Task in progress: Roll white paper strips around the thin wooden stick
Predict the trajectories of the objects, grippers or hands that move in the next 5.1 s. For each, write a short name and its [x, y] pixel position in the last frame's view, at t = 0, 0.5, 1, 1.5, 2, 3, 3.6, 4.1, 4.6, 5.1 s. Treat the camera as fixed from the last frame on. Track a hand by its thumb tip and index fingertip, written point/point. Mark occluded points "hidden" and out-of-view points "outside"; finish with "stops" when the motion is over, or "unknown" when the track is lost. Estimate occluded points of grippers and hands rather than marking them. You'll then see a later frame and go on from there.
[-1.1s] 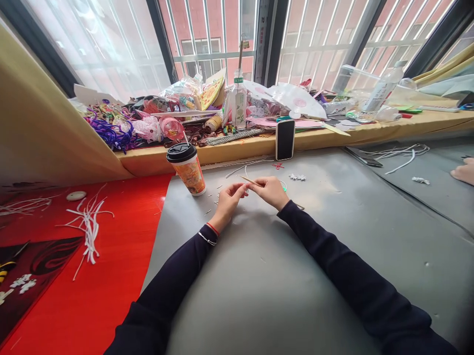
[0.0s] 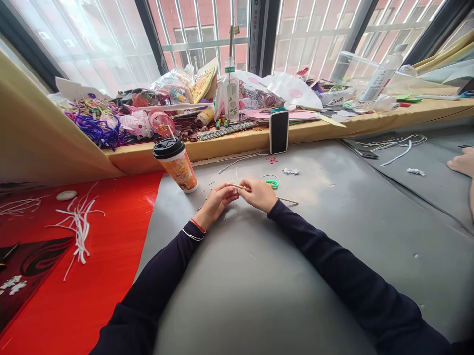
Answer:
thin wooden stick: [264, 194] [265, 191] [267, 187] [264, 194] [265, 193] [261, 197] [270, 190] [267, 199] [270, 196] [274, 197]
white paper strip: [237, 187] [237, 192] [237, 197] [239, 203] [241, 198] [241, 208] [234, 205] [238, 215] [232, 208] [232, 209]
left hand: [236, 188]/[237, 187] [236, 193]/[236, 193] [238, 198]/[240, 194] [246, 200]/[246, 201] [239, 196]/[245, 194] [245, 196]/[242, 202] [238, 195]/[241, 194] [249, 202]/[248, 196] [243, 196]/[244, 198] [239, 195]/[239, 194]
right hand: [240, 189]/[242, 191] [243, 188]/[241, 184] [244, 183]/[244, 183] [242, 193]/[243, 194] [243, 192]/[243, 192] [243, 200]/[238, 198] [248, 193]/[246, 184] stops

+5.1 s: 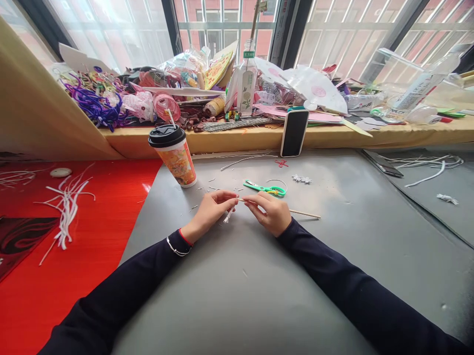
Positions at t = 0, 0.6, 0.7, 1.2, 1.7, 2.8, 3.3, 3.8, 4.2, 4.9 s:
thin wooden stick: [279, 208] [281, 208] [281, 208] [283, 209] [283, 211] [289, 208] [315, 201] [289, 206] [309, 209] [282, 213]
white paper strip: [229, 214] [236, 216] [235, 216] [235, 218] [238, 220] [238, 221] [248, 244] [236, 222] [240, 241] [234, 222]
left hand: [239, 200]/[240, 198] [241, 201]/[242, 200] [242, 202]/[242, 201] [243, 203]/[243, 204] [244, 204]/[244, 206] [245, 206]/[246, 208] [256, 221]/[254, 226] [245, 206]/[244, 208] [252, 222]/[253, 225] [241, 206]/[243, 206]
right hand: [250, 203]/[243, 197] [251, 202]/[242, 198] [251, 203]/[241, 197] [251, 203]/[242, 198] [250, 202]/[242, 200] [249, 204]/[249, 202] [262, 189]/[263, 185] [249, 205]/[247, 201] [257, 195]/[257, 194] [247, 207]/[241, 201]

